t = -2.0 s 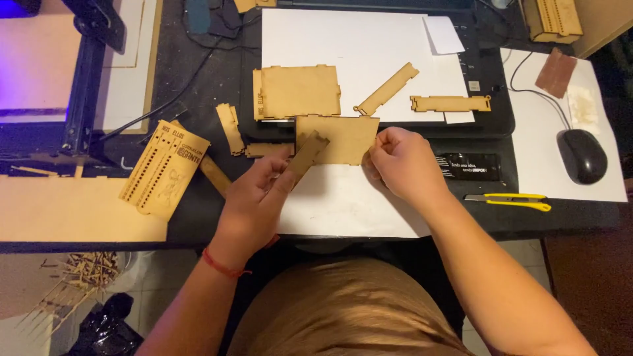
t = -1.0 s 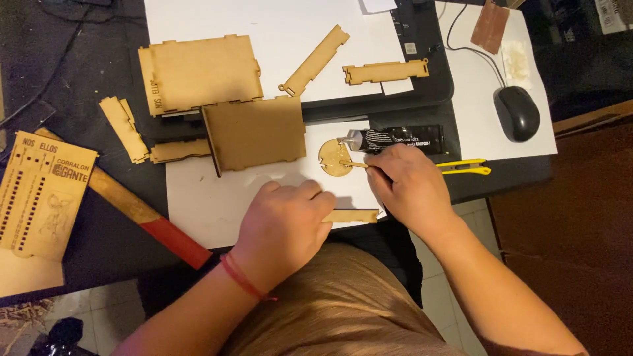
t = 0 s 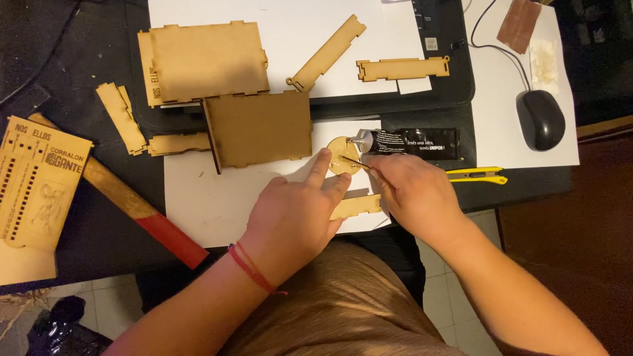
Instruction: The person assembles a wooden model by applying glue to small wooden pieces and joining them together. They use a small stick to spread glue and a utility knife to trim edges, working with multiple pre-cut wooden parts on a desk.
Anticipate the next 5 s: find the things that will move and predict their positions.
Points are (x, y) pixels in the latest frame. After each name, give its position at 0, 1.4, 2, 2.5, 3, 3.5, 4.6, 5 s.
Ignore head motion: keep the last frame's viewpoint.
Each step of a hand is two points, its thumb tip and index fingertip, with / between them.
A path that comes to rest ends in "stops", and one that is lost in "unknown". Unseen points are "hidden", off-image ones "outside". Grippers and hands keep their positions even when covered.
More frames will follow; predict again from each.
notched wooden strip with ring end: (348, 208) (348, 209) (324, 225) (254, 242) (239, 244) (297, 251) (339, 327) (344, 350)
small wooden glue stick: (357, 163) (363, 160) (413, 153) (413, 138) (442, 110) (424, 240) (404, 295) (419, 265)
left hand: (336, 220)/(343, 181) (339, 222)/(344, 182) (332, 241)/(323, 202) (248, 268)/(246, 261) (229, 274)/(237, 274) (286, 277)/(289, 259) (323, 353)/(327, 333) outside
right hand: (373, 171)/(367, 165) (387, 160)/(372, 164) (427, 163)/(414, 165) (429, 154)/(420, 172) (465, 126)/(424, 130) (448, 265)/(426, 249) (436, 315)/(413, 292) (456, 288)/(436, 272)

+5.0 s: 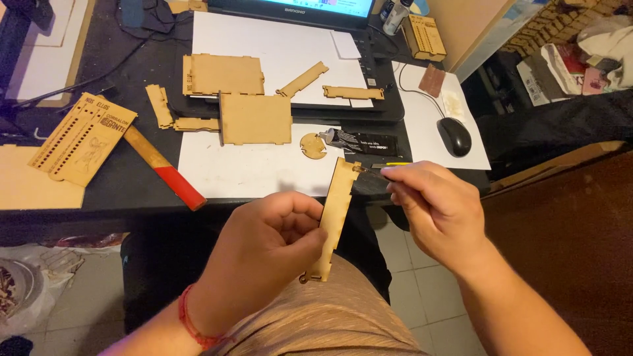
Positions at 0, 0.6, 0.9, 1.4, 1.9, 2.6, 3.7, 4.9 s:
notched wooden strip with ring end: (333, 220) (338, 224) (335, 219) (336, 218) (339, 216) (346, 215) (349, 214) (351, 212)
small wooden glue stick: (375, 172) (384, 173) (390, 182) (363, 205) (370, 216) (367, 213) (381, 203) (371, 217)
left hand: (324, 235)/(332, 232) (336, 236)/(335, 236) (333, 229)/(330, 231) (329, 229)/(335, 230) (336, 226)/(337, 230) (335, 232)/(347, 234) (345, 227)/(348, 229) (335, 227)/(347, 224)
right hand: (397, 184)/(385, 174) (409, 185)/(397, 177) (414, 192)/(401, 183) (392, 212)/(378, 203) (403, 222)/(387, 213) (387, 215)/(369, 214) (401, 210)/(389, 205) (390, 224)/(378, 212)

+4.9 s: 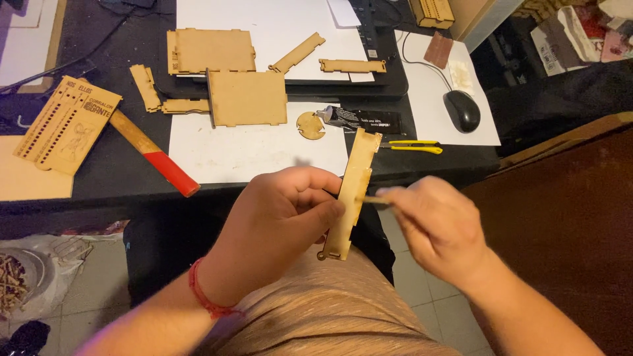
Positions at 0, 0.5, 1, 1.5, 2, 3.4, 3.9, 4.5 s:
notched wooden strip with ring end: (352, 195) (349, 193) (345, 195) (341, 183) (341, 176) (350, 184) stops
small wooden glue stick: (375, 200) (372, 215) (355, 232) (354, 233) (360, 242) (368, 238) (373, 233) (363, 239)
left hand: (336, 211)/(348, 208) (331, 206)/(344, 203) (335, 205)/(341, 199) (331, 197)/(333, 196) (326, 194)/(328, 189) (338, 195)/(341, 194) (334, 195)/(337, 191) (336, 200)/(336, 196)
right hand: (395, 206)/(381, 194) (402, 221)/(383, 210) (368, 232)/(354, 229) (368, 233)/(358, 221) (386, 248)/(370, 227) (383, 239)/(373, 226) (391, 231)/(385, 218) (379, 245)/(373, 249)

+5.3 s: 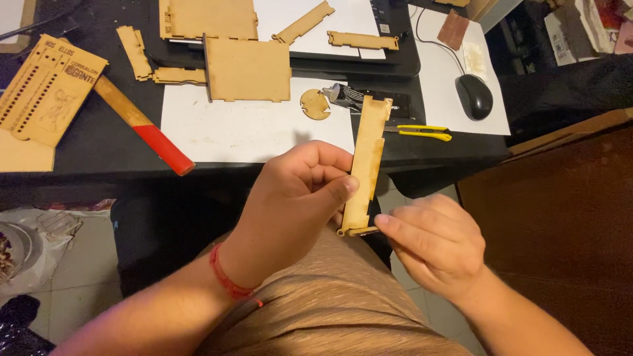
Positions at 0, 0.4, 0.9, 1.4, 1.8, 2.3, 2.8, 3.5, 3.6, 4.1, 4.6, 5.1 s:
small wooden glue stick: (366, 230) (380, 220) (377, 223) (380, 218) (391, 218) (381, 218) (384, 216) (368, 226) (368, 225) (376, 222) (373, 226) (373, 228)
right hand: (389, 229)/(381, 219) (401, 221)/(392, 212) (397, 226)/(386, 214) (400, 222)/(390, 210) (410, 225)/(401, 213) (402, 224)/(393, 210) (402, 221)/(397, 214) (385, 222)/(377, 212) (385, 219)/(377, 213) (391, 225)/(382, 215) (393, 232)/(384, 219) (391, 234)/(382, 222)

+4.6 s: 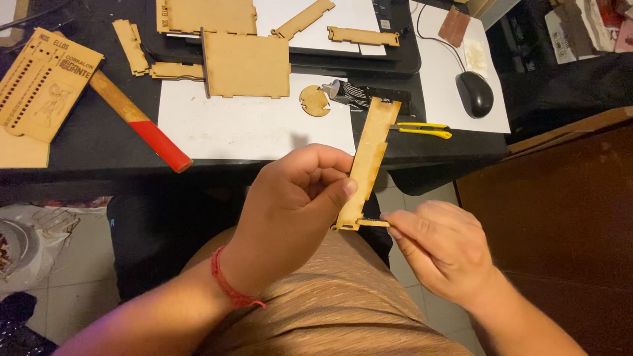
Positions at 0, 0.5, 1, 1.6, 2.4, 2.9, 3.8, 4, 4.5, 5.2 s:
notched wooden strip with ring end: (368, 164) (365, 163) (367, 165) (369, 184) (373, 204) (372, 205) (369, 220) (369, 223) (370, 227) (367, 210)
small wooden glue stick: (375, 223) (374, 226) (378, 233) (378, 231) (379, 245) (399, 217) (397, 188) (401, 192) (408, 196) (407, 195)
left hand: (350, 184)/(354, 175) (350, 181)/(355, 172) (354, 180)/(359, 173) (357, 196)/(370, 196) (365, 212)/(380, 213) (364, 213)/(378, 211) (361, 227)/(376, 224) (362, 229)/(377, 230) (359, 234)/(373, 229) (347, 224)/(355, 219)
right hand: (394, 230)/(386, 217) (392, 231)/(384, 219) (393, 230)/(381, 219) (389, 231)/(375, 221) (391, 249)/(376, 234) (404, 220)/(404, 209) (403, 198)/(401, 184) (407, 203)/(405, 189) (425, 199)/(421, 186) (427, 204)/(422, 188)

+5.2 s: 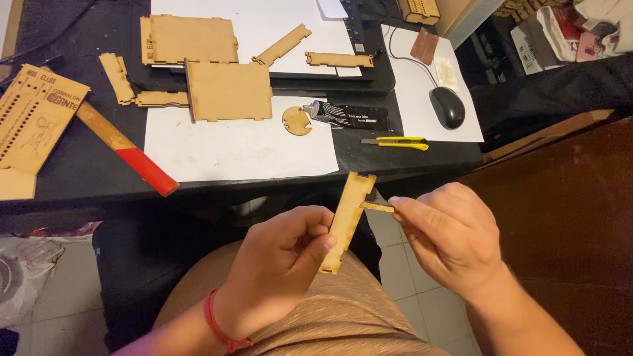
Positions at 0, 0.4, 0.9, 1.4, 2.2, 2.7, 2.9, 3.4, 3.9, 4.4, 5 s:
notched wooden strip with ring end: (345, 223) (348, 226) (351, 229) (355, 250) (358, 259) (357, 254) (356, 257) (358, 257) stops
small wooden glue stick: (381, 208) (386, 206) (387, 213) (396, 214) (410, 215) (398, 220) (391, 220) (394, 218) stops
left hand: (327, 239)/(335, 234) (333, 240)/(340, 234) (339, 243)/(344, 235) (346, 258)/(355, 253) (349, 269)/(359, 255) (349, 262)/(358, 250) (349, 266)/(357, 255) (348, 262)/(359, 255) (348, 263)/(359, 255) (347, 264)/(358, 251) (354, 264)/(359, 252)
right hand: (399, 215)/(394, 201) (403, 215)/(398, 204) (406, 219)/(402, 217) (408, 219)/(393, 214) (420, 217)/(424, 212) (412, 222)/(418, 219) (404, 226)/(411, 224) (404, 224)/(411, 223) (404, 228)/(414, 230) (401, 224)/(408, 227) (399, 223)/(404, 225)

